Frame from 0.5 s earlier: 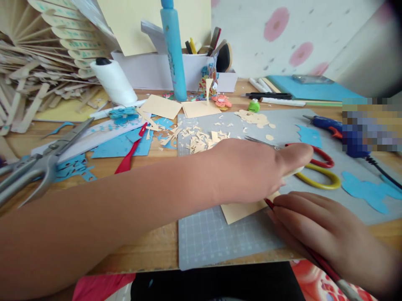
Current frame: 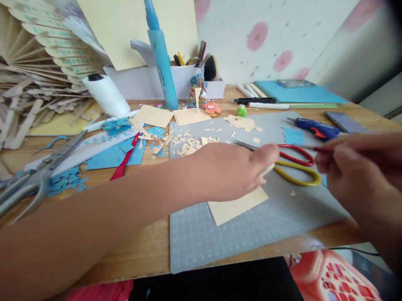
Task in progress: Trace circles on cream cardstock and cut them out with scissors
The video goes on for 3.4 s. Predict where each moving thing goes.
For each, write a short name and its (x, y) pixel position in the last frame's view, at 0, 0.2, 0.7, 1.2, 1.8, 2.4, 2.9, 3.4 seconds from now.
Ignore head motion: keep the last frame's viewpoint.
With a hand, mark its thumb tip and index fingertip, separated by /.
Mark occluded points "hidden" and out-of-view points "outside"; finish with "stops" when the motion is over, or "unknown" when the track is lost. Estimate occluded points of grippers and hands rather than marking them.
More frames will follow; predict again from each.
red pencil with eraser: (349, 153) (347, 112) (322, 126) (287, 132) (291, 167) (262, 185) (261, 186) (259, 179)
cream-white pen-shaped tube: (266, 171) (243, 124) (216, 140) (216, 205) (227, 209) stops
left hand: (262, 176)/(265, 159) (244, 134)/(248, 118) (218, 143)/(213, 139) (213, 203)/(210, 201) (224, 208)/(217, 212) (229, 208)/(229, 214) (229, 209)/(224, 218) (230, 211)/(220, 216)
right hand: (347, 134)/(346, 143) (319, 109)/(327, 109) (297, 121)/(292, 121) (265, 132)/(260, 136) (261, 182)/(262, 189) (246, 205)/(254, 215) (244, 206)/(247, 216) (239, 201)/(244, 206)

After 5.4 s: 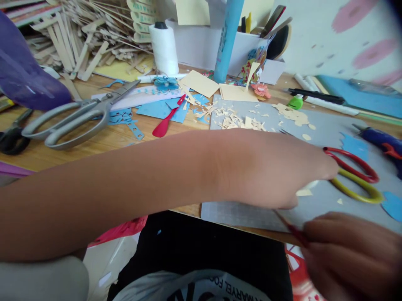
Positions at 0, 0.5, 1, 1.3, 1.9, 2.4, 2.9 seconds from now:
red pencil with eraser: hidden hidden (313, 271) (272, 219) (322, 275) (329, 268) (335, 261)

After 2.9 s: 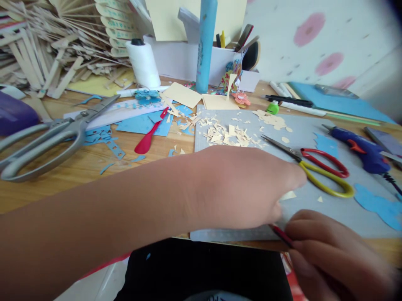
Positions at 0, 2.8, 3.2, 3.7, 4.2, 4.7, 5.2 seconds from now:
red pencil with eraser: (320, 272) hidden (393, 296) (294, 278) (268, 226) (315, 277) (363, 161)
cream-white pen-shaped tube: hidden (297, 191) (295, 188) (297, 189) (295, 190) (292, 190) (316, 158)
left hand: (265, 197)/(263, 199) (291, 200)/(287, 202) (294, 201)/(285, 197) (291, 204)/(282, 197) (291, 203)/(281, 198) (289, 201)/(277, 196) (327, 181)/(309, 169)

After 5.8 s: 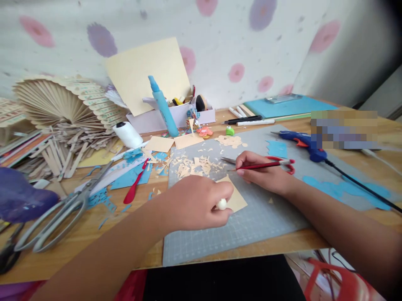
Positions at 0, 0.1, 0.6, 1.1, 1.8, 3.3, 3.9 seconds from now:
red pencil with eraser: (261, 166) (263, 168) (251, 187) (250, 188) (249, 189) (250, 190) (247, 185)
left hand: (225, 210)/(218, 206) (225, 210)/(218, 205) (229, 210)/(226, 206) (231, 211)/(228, 208) (236, 213)/(229, 205) (232, 210)/(223, 205) (231, 214)/(223, 208)
right hand: (237, 172)/(239, 172) (237, 177)/(241, 178) (232, 207)/(237, 205) (233, 210)/(232, 209) (232, 213)/(232, 210) (234, 210)/(232, 212) (230, 207)/(229, 206)

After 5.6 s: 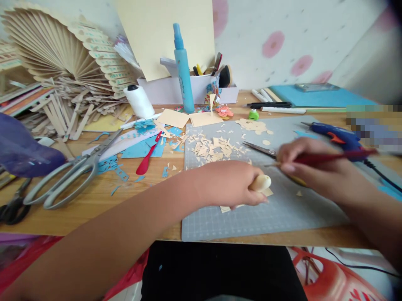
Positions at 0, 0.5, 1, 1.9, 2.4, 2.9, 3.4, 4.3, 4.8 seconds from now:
red pencil with eraser: (322, 159) (278, 256) (267, 258) (285, 258) (280, 266) (264, 256) (349, 188) (313, 171) (305, 170)
cream-white pen-shaped tube: (261, 183) (260, 182) (261, 182) (257, 183) (261, 182) (263, 182) (242, 152) (272, 174) (275, 174)
left hand: (269, 203)/(255, 202) (268, 202)/(257, 202) (267, 201)/(256, 199) (266, 199)/(255, 197) (264, 199)/(256, 197) (264, 199)/(259, 200) (261, 147)/(259, 162) (301, 182)/(266, 186) (297, 181)/(267, 185)
right hand: (280, 168)/(285, 169) (277, 233)/(257, 238) (260, 226)/(252, 237) (271, 224)/(269, 242) (264, 228)/(258, 241) (260, 220)/(254, 239) (309, 178)/(299, 168) (283, 186)/(285, 188) (278, 188)/(279, 189)

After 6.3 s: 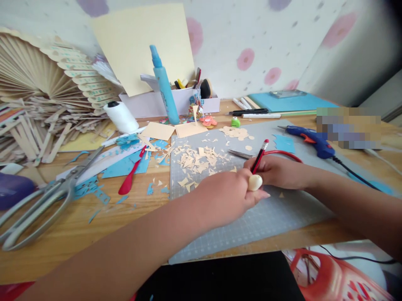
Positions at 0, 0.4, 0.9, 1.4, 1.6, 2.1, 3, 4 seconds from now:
red pencil with eraser: (258, 161) (246, 159) (232, 162) (295, 163) (323, 254) (263, 254) (283, 259) (319, 242)
cream-white pen-shaped tube: (254, 182) (255, 184) (256, 185) (254, 181) (253, 181) (252, 184) (255, 184) (222, 119)
left hand: (268, 195)/(249, 193) (266, 199)/(247, 192) (265, 199)/(246, 191) (263, 197)/(251, 189) (265, 198)/(247, 192) (262, 199)/(248, 196) (259, 199)/(248, 193) (224, 125)/(229, 111)
right hand: (244, 182)/(252, 185) (241, 184)/(242, 185) (242, 185)/(248, 188) (268, 174)/(268, 174) (274, 231)/(273, 229) (255, 220)/(246, 226) (258, 231)/(258, 244) (298, 227)/(298, 225)

